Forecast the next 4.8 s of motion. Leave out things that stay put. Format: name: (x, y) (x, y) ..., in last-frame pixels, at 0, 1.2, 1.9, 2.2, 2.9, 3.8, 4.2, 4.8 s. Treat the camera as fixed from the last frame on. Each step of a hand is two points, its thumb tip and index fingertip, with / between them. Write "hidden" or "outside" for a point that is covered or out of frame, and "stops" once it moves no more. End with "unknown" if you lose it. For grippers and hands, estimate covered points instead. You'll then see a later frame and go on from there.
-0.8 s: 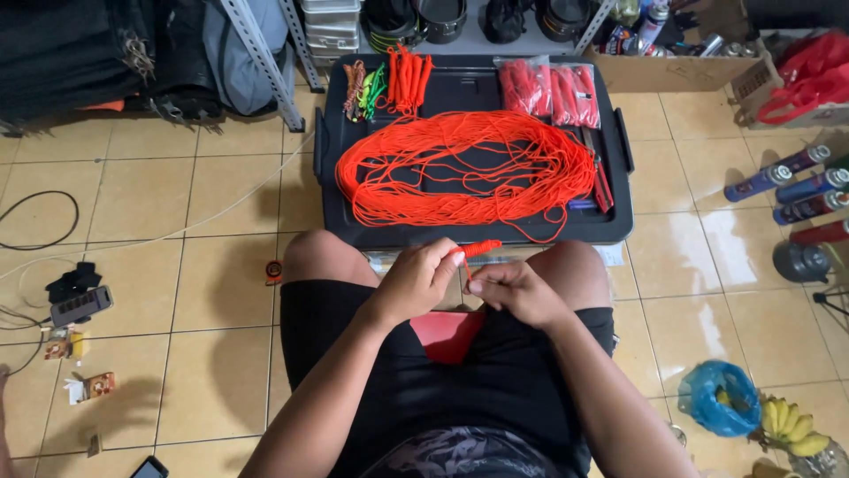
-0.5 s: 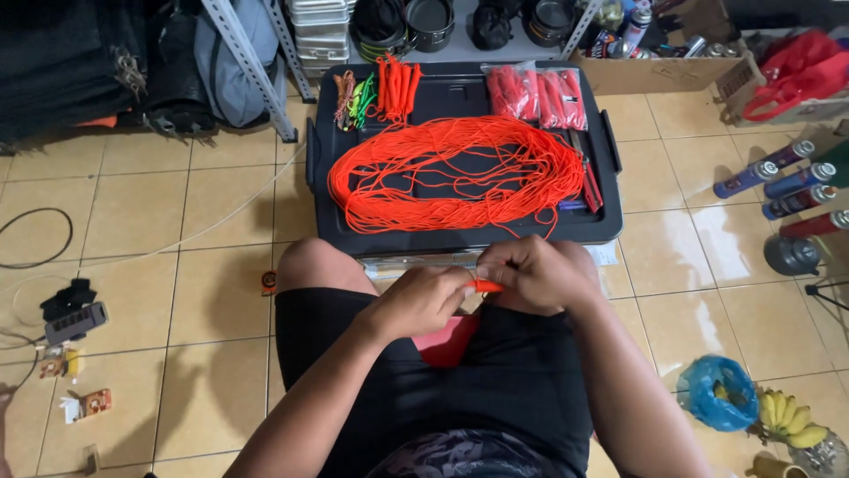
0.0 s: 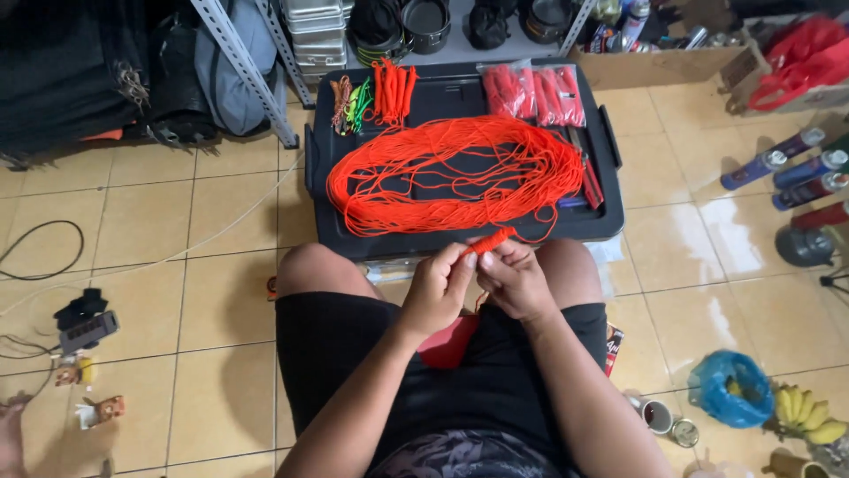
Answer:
small wound bundle of orange cord: (486, 244) (461, 265) (458, 258) (484, 288) (470, 242) (448, 245) (455, 236) (454, 223)
left hand: (470, 254)/(480, 264) (448, 266)/(452, 273) (441, 264)/(446, 273) (461, 286)/(467, 298) (455, 258)/(469, 262) (430, 257)/(441, 266) (444, 251)/(452, 257) (448, 231)/(447, 245)
right hand: (481, 257)/(470, 243) (469, 279)/(464, 277) (461, 286)/(460, 291) (472, 267)/(473, 267) (462, 252)/(458, 256) (462, 235)/(459, 241) (469, 221)/(459, 233) (454, 227)/(452, 238)

